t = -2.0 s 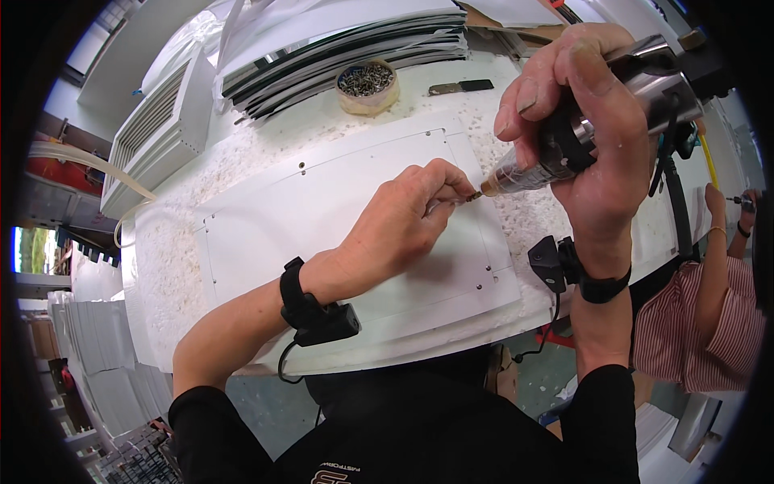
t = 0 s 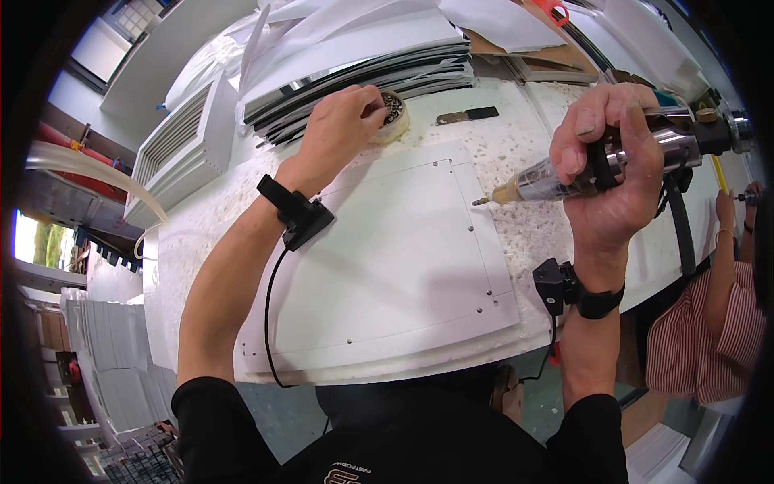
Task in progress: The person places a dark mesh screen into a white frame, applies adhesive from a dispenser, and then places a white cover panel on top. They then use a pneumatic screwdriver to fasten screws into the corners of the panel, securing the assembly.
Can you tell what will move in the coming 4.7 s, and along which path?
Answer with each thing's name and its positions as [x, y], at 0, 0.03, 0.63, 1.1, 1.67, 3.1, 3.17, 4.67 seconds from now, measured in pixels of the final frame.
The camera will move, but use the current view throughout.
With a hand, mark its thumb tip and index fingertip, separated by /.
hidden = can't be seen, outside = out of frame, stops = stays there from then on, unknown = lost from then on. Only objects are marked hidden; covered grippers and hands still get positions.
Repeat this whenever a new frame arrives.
silver pneumatic screwdriver with air hose: [611, 157] [610, 157] [592, 173] [581, 173] [565, 129] [500, 71] [496, 71] [169, 143]
small metal screw: hidden hidden [446, 203] [441, 206] [436, 185] [437, 169] [435, 169] hidden
left hand: [380, 112]/[374, 108] [379, 111]/[374, 107] [431, 204]/[429, 195] [434, 210]/[431, 196] [436, 190]/[437, 175] [442, 170]/[452, 161] [440, 170]/[450, 161] [325, 346]/[319, 311]
right hand: [637, 112]/[609, 121] [637, 112]/[608, 121] [673, 129]/[642, 132] [658, 128]/[628, 127] [615, 62]/[580, 72] [477, 6]/[477, 38] outside/[474, 33] [167, 212]/[178, 175]

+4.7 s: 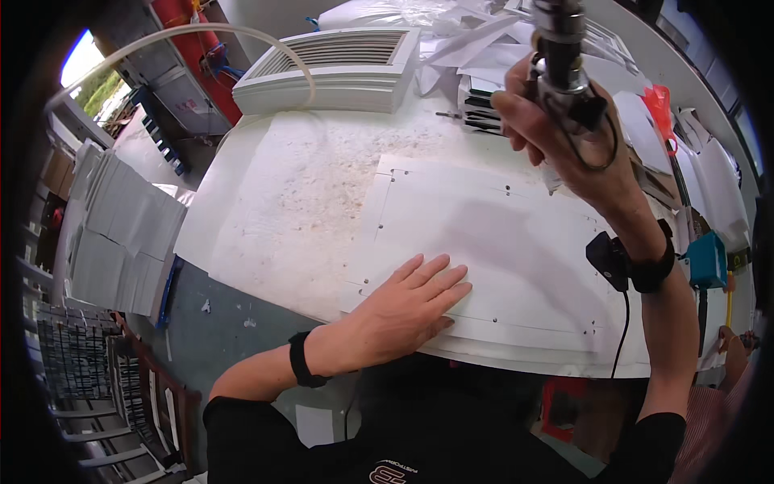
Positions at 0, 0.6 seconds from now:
silver pneumatic screwdriver with air hose: [560, 85] [295, 207]
left hand: [439, 320]/[461, 284] [394, 344]/[405, 311]
right hand: [495, 114]/[504, 97] [281, 224]/[273, 221]

